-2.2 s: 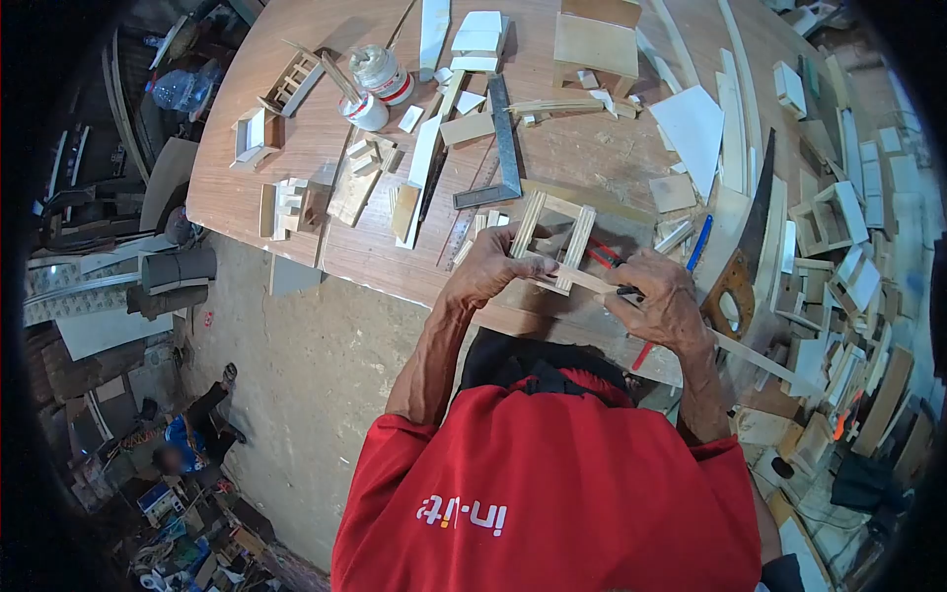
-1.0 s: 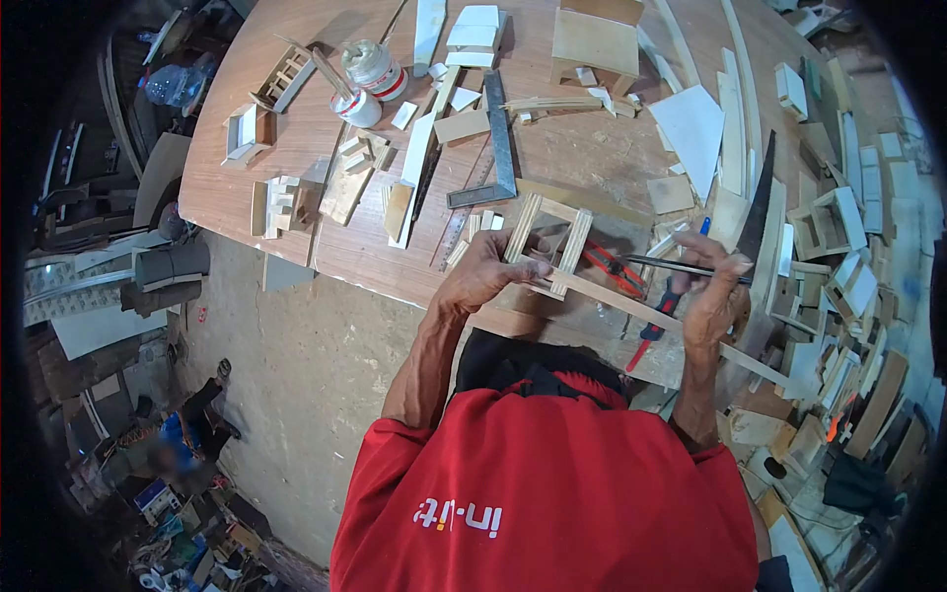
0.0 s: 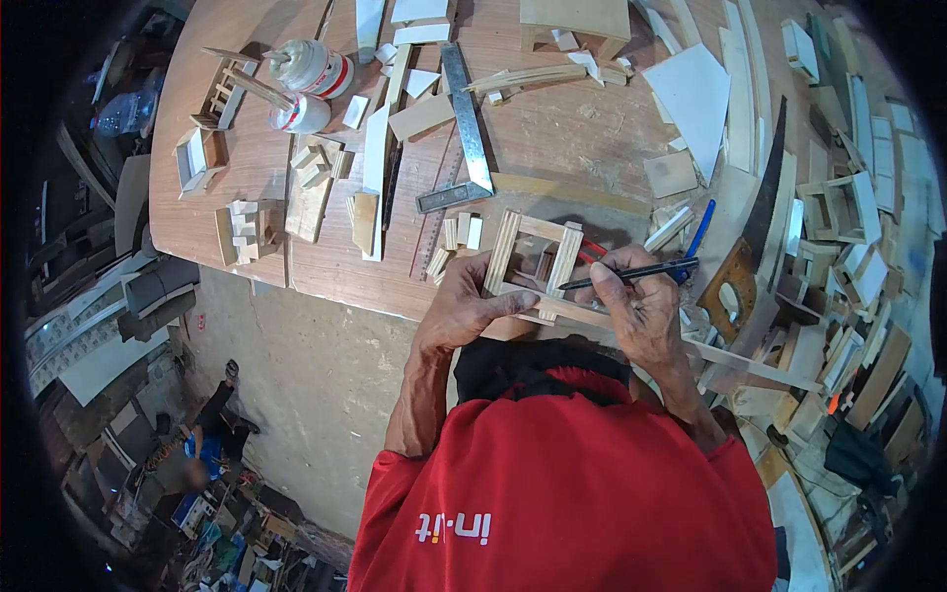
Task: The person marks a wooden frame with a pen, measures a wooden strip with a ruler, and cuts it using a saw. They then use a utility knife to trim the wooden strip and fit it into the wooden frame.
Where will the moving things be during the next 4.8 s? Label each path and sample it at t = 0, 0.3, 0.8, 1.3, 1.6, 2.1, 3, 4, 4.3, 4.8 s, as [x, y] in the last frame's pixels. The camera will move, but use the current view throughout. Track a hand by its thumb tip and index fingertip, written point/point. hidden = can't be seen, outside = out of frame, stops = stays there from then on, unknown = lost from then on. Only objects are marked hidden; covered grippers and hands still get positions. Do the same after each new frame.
black pen: [630, 274] [623, 278] [621, 278] [621, 278] [624, 265] [617, 266] [610, 270] [611, 269] [633, 269] [625, 327]
right hand: [597, 270]/[598, 275] [587, 281]/[593, 281] [588, 279]/[589, 280] [588, 279]/[590, 283] [586, 264]/[596, 270] [575, 268]/[589, 274] [572, 270]/[583, 279] [574, 269]/[584, 278] [599, 263]/[596, 269] [597, 320]/[598, 306]

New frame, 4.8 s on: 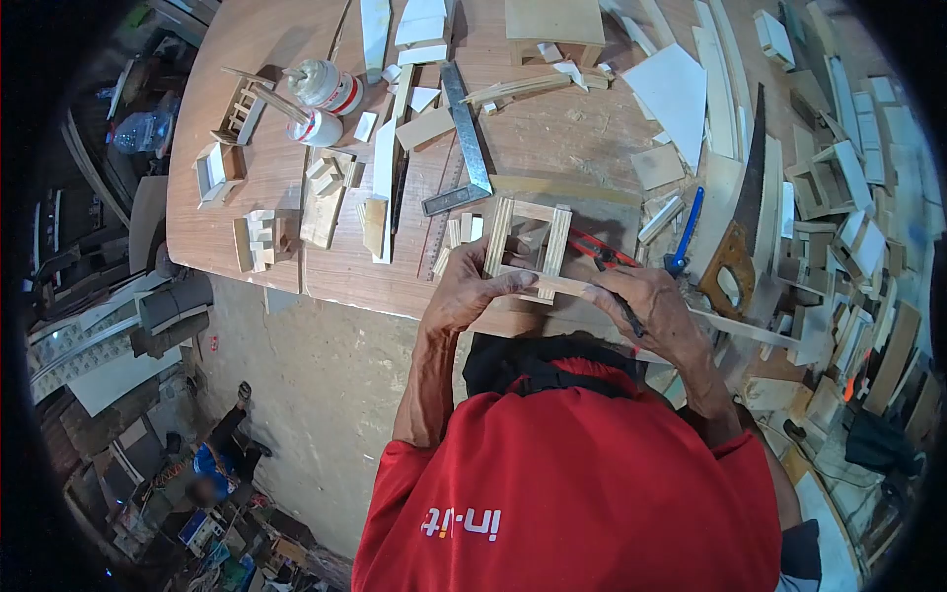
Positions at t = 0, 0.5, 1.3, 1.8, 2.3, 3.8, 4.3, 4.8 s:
small wooden frame box: [527, 250] [528, 250] [525, 241] [517, 146] [546, 105] stops
long thin wooden strip: [651, 306] [663, 302] [694, 305] [704, 299] [704, 293] [515, 144] [165, 481] [449, 319]
black pen: [621, 302] [644, 320] [688, 341] [709, 342] [704, 327] [818, 436] [692, 279] [639, 204]
left hand: [533, 280]/[525, 250] [504, 252]/[523, 245] [499, 289]/[499, 267] [499, 204]/[502, 196] [528, 150]/[533, 142] unknown
right hand: [593, 296]/[594, 284] [606, 295]/[613, 282] [652, 272]/[655, 263] [674, 257]/[674, 253] [665, 247]/[668, 241] [795, 274]/[790, 277] [662, 215]/[654, 212] [640, 166]/[634, 133]

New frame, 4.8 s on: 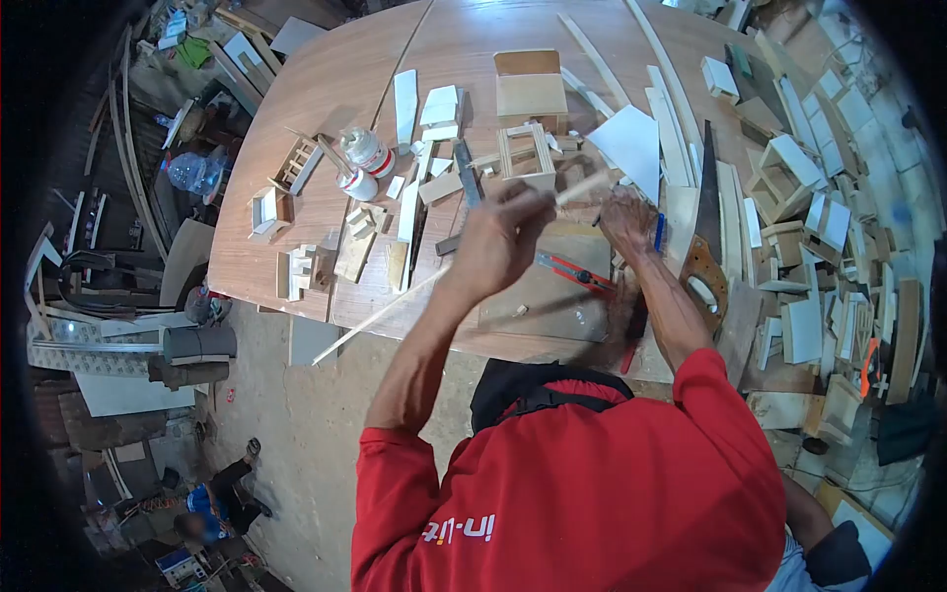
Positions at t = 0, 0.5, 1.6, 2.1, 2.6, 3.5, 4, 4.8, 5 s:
long thin wooden strip: [441, 274] [457, 309] [459, 311] [456, 307] [462, 306] [456, 302] [459, 303] stops
black pen: [598, 221] [574, 182] [574, 182] [574, 182] [581, 188] [593, 199] [583, 268] stops
red utility knife: [577, 274] [577, 274] [582, 262] [591, 260] [580, 266] [597, 212] [607, 219] stops
left hand: [541, 214]/[548, 202] [549, 287]/[558, 275] [551, 306]/[558, 281] [560, 309]/[561, 288] [553, 305]/[560, 290] [555, 295]/[556, 281] [555, 295]/[554, 283] [468, 245]/[469, 226] [473, 249]/[469, 232]
right hand: [607, 205]/[598, 179] [622, 237]/[628, 245] [611, 239]/[604, 218] [594, 191]/[590, 181] [606, 262]/[602, 247] [617, 216]/[615, 201] [594, 287]/[592, 274] stops

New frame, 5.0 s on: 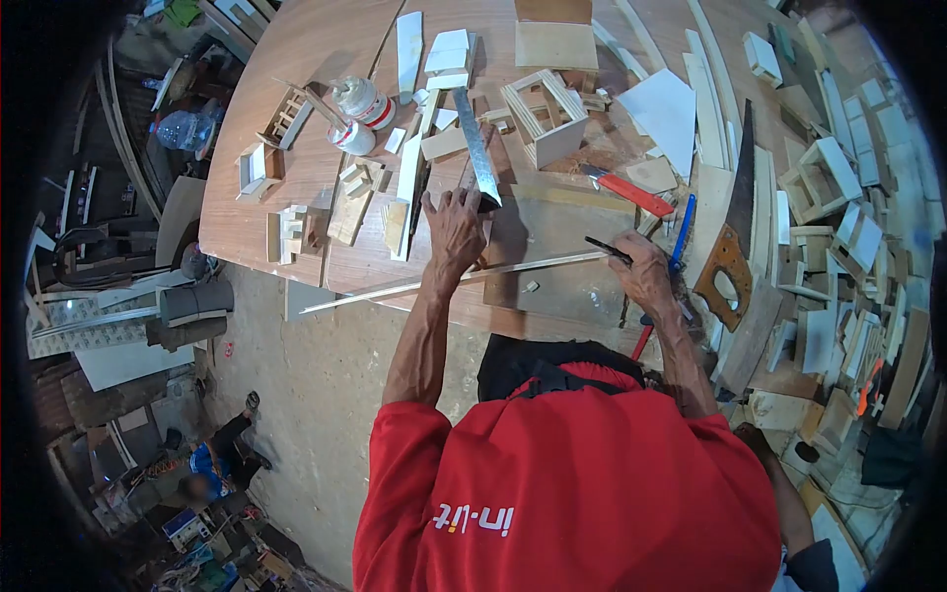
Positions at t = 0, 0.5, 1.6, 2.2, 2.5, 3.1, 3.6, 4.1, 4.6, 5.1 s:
black pen: [608, 250] [611, 247] [621, 268] [622, 269] [621, 270] [622, 272] [624, 271] [624, 270] [624, 270] [664, 270]
metal try square: [479, 155] [530, 214] [581, 231] [586, 221] stops
left hand: [482, 215]/[477, 196] [525, 309]/[530, 284] [557, 311]/[569, 287] [562, 299]/[582, 273] [570, 299]/[587, 270] [577, 308]/[587, 271] [589, 322]/[585, 278] [583, 316]/[585, 275] stops
right hand: [612, 261]/[614, 250] [613, 261]/[617, 252] [615, 279]/[622, 270] [615, 279]/[622, 270] [618, 279]/[624, 271] [616, 281]/[623, 273] [616, 279]/[623, 270] [616, 278]/[624, 272] [614, 278]/[624, 273] [652, 254]/[650, 246]

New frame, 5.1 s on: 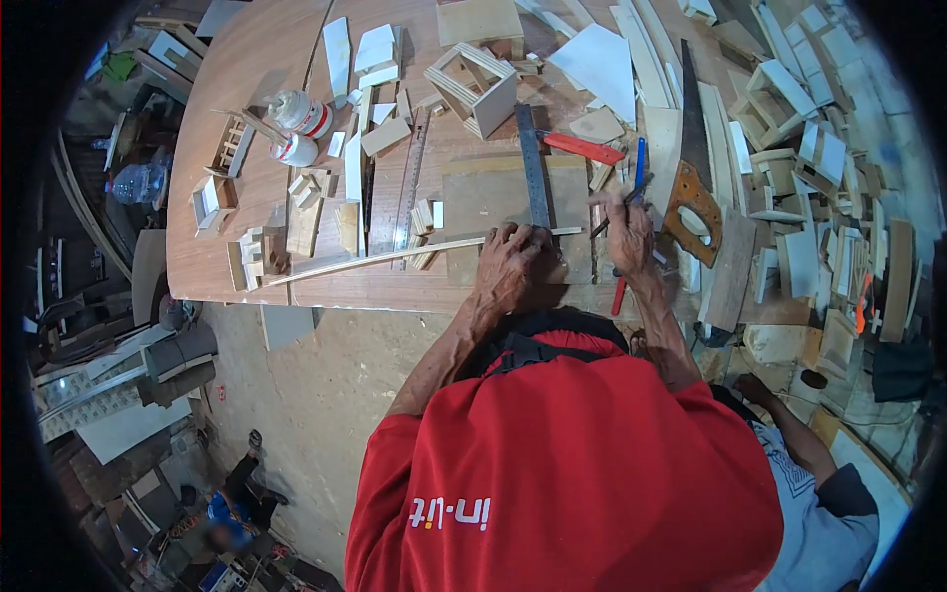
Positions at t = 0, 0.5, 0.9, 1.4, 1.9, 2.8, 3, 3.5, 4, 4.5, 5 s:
black pen: [620, 207] [589, 260] [587, 258] [585, 262] [586, 260] [588, 258] [587, 258] [599, 239] [578, 223] stops
left hand: [549, 279]/[544, 237] [539, 268]/[548, 240] [543, 275]/[546, 237] [541, 274]/[547, 236] [545, 275]/[548, 237] [536, 269]/[545, 237] [537, 269]/[546, 236] [535, 268]/[543, 233] [545, 271]/[545, 235] [543, 261]/[546, 227] [532, 260]/[543, 226]
right hand: [607, 197]/[604, 191] [575, 248]/[571, 234] [572, 249]/[569, 238] [570, 252]/[568, 243] [571, 247]/[567, 238] [571, 241]/[571, 235] [570, 242]/[570, 233] [584, 237]/[584, 243] [573, 231]/[581, 223] [571, 223]/[579, 215] [578, 234]/[580, 218]

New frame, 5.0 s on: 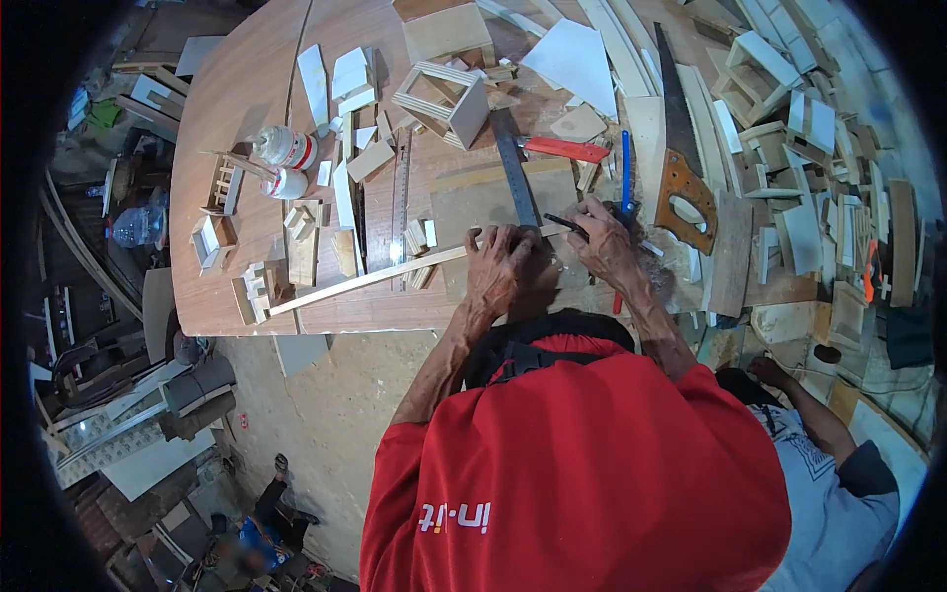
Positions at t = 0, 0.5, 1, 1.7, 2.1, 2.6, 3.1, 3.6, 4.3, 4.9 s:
left hand: [527, 268]/[533, 233] [528, 272]/[533, 239] [533, 274]/[535, 240] [538, 284]/[538, 244] [527, 271]/[537, 241] [544, 282]/[537, 241] [540, 286]/[535, 241] [536, 274]/[539, 240] stops

